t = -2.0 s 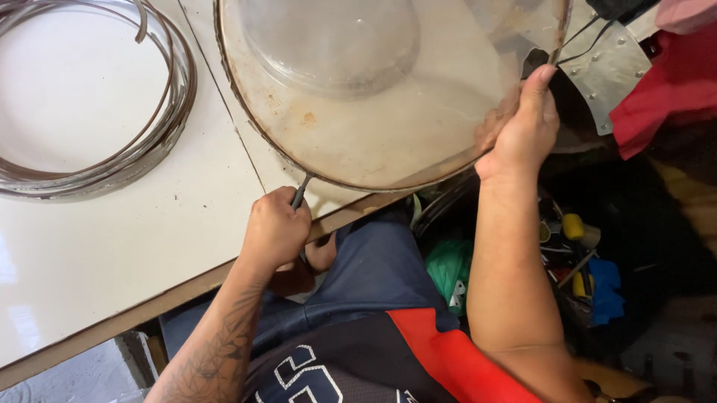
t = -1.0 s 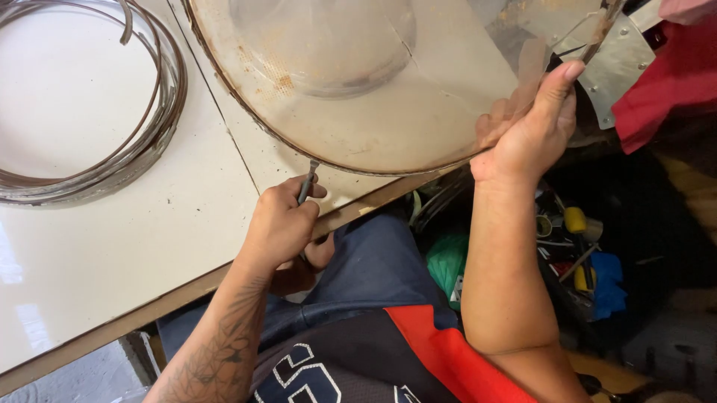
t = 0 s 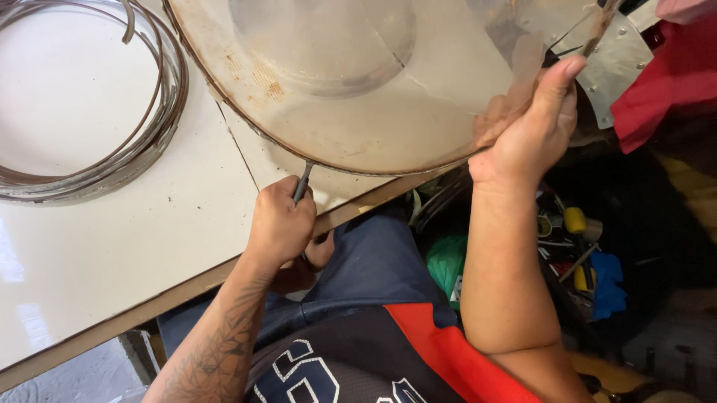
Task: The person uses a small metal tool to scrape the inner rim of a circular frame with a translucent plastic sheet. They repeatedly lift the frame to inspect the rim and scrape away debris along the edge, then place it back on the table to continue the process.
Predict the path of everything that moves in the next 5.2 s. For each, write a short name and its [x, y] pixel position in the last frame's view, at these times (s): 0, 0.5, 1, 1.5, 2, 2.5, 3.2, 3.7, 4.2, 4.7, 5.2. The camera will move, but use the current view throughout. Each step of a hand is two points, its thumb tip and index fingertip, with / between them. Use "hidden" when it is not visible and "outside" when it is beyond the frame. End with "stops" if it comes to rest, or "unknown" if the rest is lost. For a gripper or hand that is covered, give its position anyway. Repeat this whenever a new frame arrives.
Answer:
round metal frame with translucent plastic sheet: [387, 56] [389, 54] [391, 56] [381, 57] [374, 59] [358, 53] [368, 43] [365, 46] stops
small dark metal pincer tool: [300, 190] [302, 191] [310, 190] [302, 187] [299, 188] [292, 180] [294, 180] [298, 183] [299, 175] [298, 181] [298, 184]
left hand: [300, 204]/[299, 211] [301, 207]/[319, 194] [310, 205]/[325, 193] [304, 194]/[297, 210] [300, 201]/[304, 211] [290, 196]/[284, 203] [294, 196]/[310, 190] [300, 198]/[316, 193] [308, 187]/[299, 200] [296, 194]/[288, 204] [295, 199]/[285, 205]
right hand: [578, 63]/[534, 62] [571, 72]/[532, 57] [571, 81]/[541, 54] [553, 102]/[523, 72] [539, 86]/[501, 107] [521, 62]/[505, 37] [535, 19]/[499, 41] [540, 25]/[504, 48] [536, 53]/[497, 78] [530, 69]/[495, 95] [525, 35]/[495, 64]

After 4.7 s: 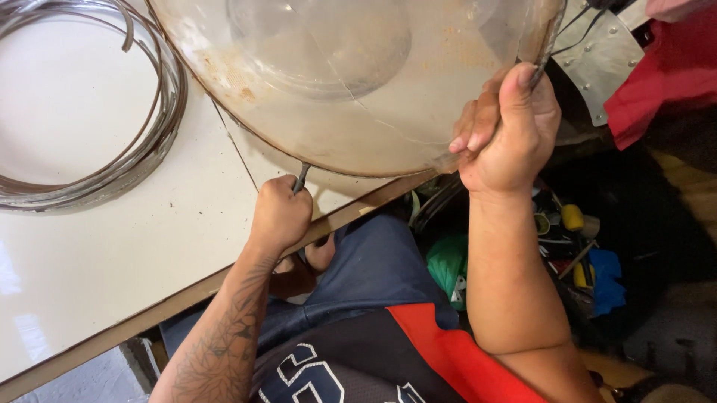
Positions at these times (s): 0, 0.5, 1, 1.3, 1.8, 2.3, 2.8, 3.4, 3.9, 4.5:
round metal frame with translucent plastic sheet: [358, 58] [360, 56] [363, 59] [377, 63] [385, 64] [381, 64] [373, 65] [380, 61] [393, 61] [393, 66]
left hand: [296, 198]/[288, 208] [295, 203]/[285, 209] [298, 195]/[287, 207] [308, 194]/[305, 209] [302, 193]/[297, 210] [295, 199]/[285, 209] [294, 203]/[285, 211] [294, 203]/[309, 195] [310, 209]/[326, 203] [307, 201]/[320, 204]
right hand: [524, 71]/[491, 96] [518, 38]/[489, 66] [534, 65]/[490, 75] [549, 54]/[499, 75] [558, 61]/[507, 84] [560, 66]/[505, 86] [565, 62]/[509, 75] [571, 59]/[513, 71] [604, 69]/[537, 78] [606, 83]/[532, 87]

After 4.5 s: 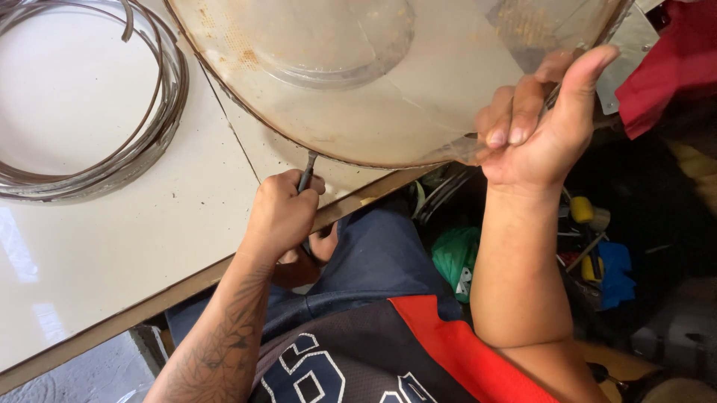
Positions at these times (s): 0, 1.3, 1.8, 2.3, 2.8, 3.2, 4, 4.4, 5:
round metal frame with translucent plastic sheet: [392, 52] [371, 54] [390, 51] [384, 54] [391, 57] [373, 51] [383, 50] [396, 53] [385, 52]
small dark metal pincer tool: [305, 181] [304, 174] [312, 175] [311, 173] [313, 170] [310, 173] [310, 174] [324, 177] [320, 177]
left hand: [308, 192]/[322, 194] [314, 178]/[300, 199] [311, 191]/[329, 185] [324, 177]/[317, 196] [312, 184]/[298, 189] [308, 187]/[301, 194] [321, 176]/[318, 194] [330, 189]/[341, 192] [331, 185]/[332, 198]
right hand: [614, 66]/[537, 72] [569, 27]/[506, 47] [601, 40]/[528, 54] [574, 68]/[503, 76] [566, 97]/[496, 121] [558, 38]/[507, 66] [555, 45]/[507, 74] [580, 52]/[521, 77] [564, 59]/[509, 84]

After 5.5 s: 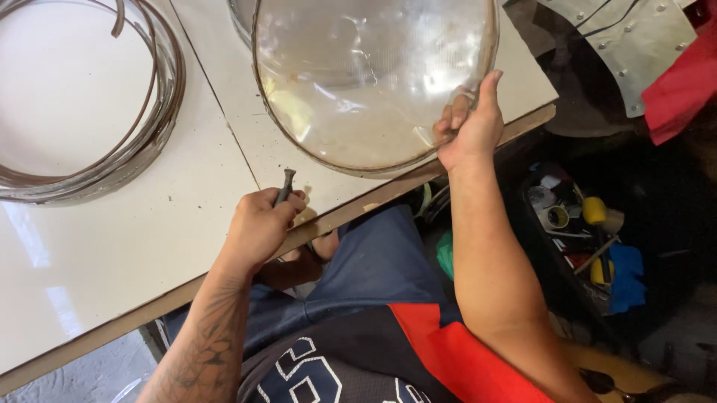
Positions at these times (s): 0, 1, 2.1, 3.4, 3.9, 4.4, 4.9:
round metal frame with translucent plastic sheet: [374, 62] [348, 83] [354, 99] [388, 108] [418, 56] [440, 11] [412, 23]
small dark metal pincer tool: [282, 195] [278, 173] [294, 231] [340, 248] [282, 199] [304, 150] [288, 153]
left hand: [300, 198]/[291, 221] [286, 186]/[302, 178] [308, 234]/[311, 242] [343, 263]/[353, 259] [299, 213]/[308, 204] [313, 166]/[330, 154] [306, 158]/[314, 153]
right hand: [502, 70]/[461, 89] [446, 37]/[455, 62] [448, 63]/[447, 77] [519, 78]/[529, 72] [580, 16]/[572, 50] outside outside/[528, 10]

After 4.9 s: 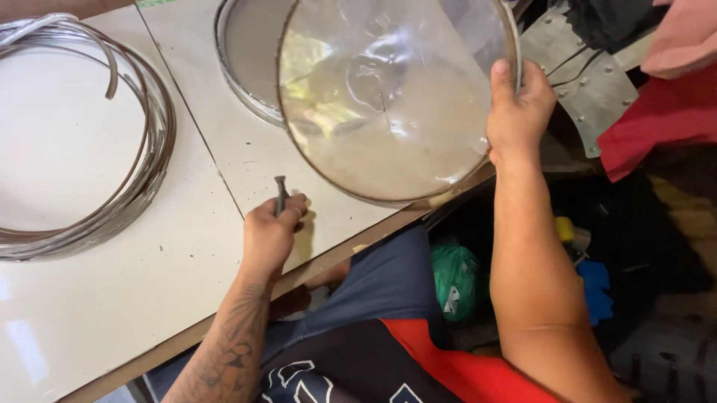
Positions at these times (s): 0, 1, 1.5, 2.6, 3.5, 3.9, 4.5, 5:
round metal frame with translucent plastic sheet: [394, 84] [369, 114] [364, 122] [321, 106] stops
small dark metal pincer tool: [280, 203] [274, 184] [282, 188] [252, 184] [253, 183] [254, 184] [272, 191] [290, 198]
left hand: [298, 208]/[305, 200] [294, 194]/[300, 190] [304, 197]/[308, 194] [275, 196]/[280, 188] [275, 197]/[279, 190] [276, 198]/[280, 191] [287, 198]/[299, 193] [304, 206]/[314, 204]
right hand: [503, 62]/[496, 77] [461, 91]/[462, 103] [453, 104]/[451, 115] [418, 100]/[437, 102] [398, 135]/[379, 139] [391, 142]/[376, 142] [380, 138]/[380, 137] [373, 146]/[366, 140]

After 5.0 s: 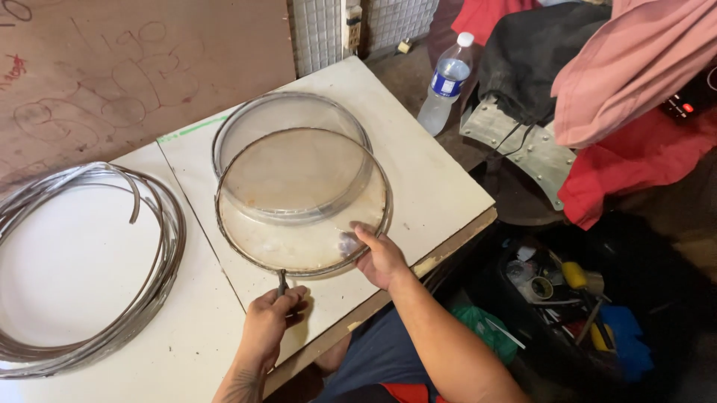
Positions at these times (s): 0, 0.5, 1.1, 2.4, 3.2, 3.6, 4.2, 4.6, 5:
round metal frame with translucent plastic sheet: [304, 201] [302, 202] [302, 203] [302, 180] [318, 193] [331, 201] [349, 209] [353, 212] [354, 214]
small dark metal pincer tool: [282, 289] [283, 293] [283, 293] [267, 311] [315, 333] [328, 339] [341, 338] stops
left hand: [295, 295]/[306, 290] [300, 299]/[308, 298] [296, 299]/[307, 299] [281, 324]/[291, 318] [324, 350]/[332, 351] [340, 356]/[347, 355] [353, 352]/[360, 355] [355, 349]/[363, 355] [356, 346]/[357, 357]
right hand: [356, 229]/[351, 223] [357, 230]/[349, 224] [352, 230]/[348, 221] [368, 192]/[374, 206] [398, 213]/[414, 229] [413, 223]/[429, 242] [431, 236]/[446, 254] [435, 240]/[450, 259] [437, 242]/[451, 261]

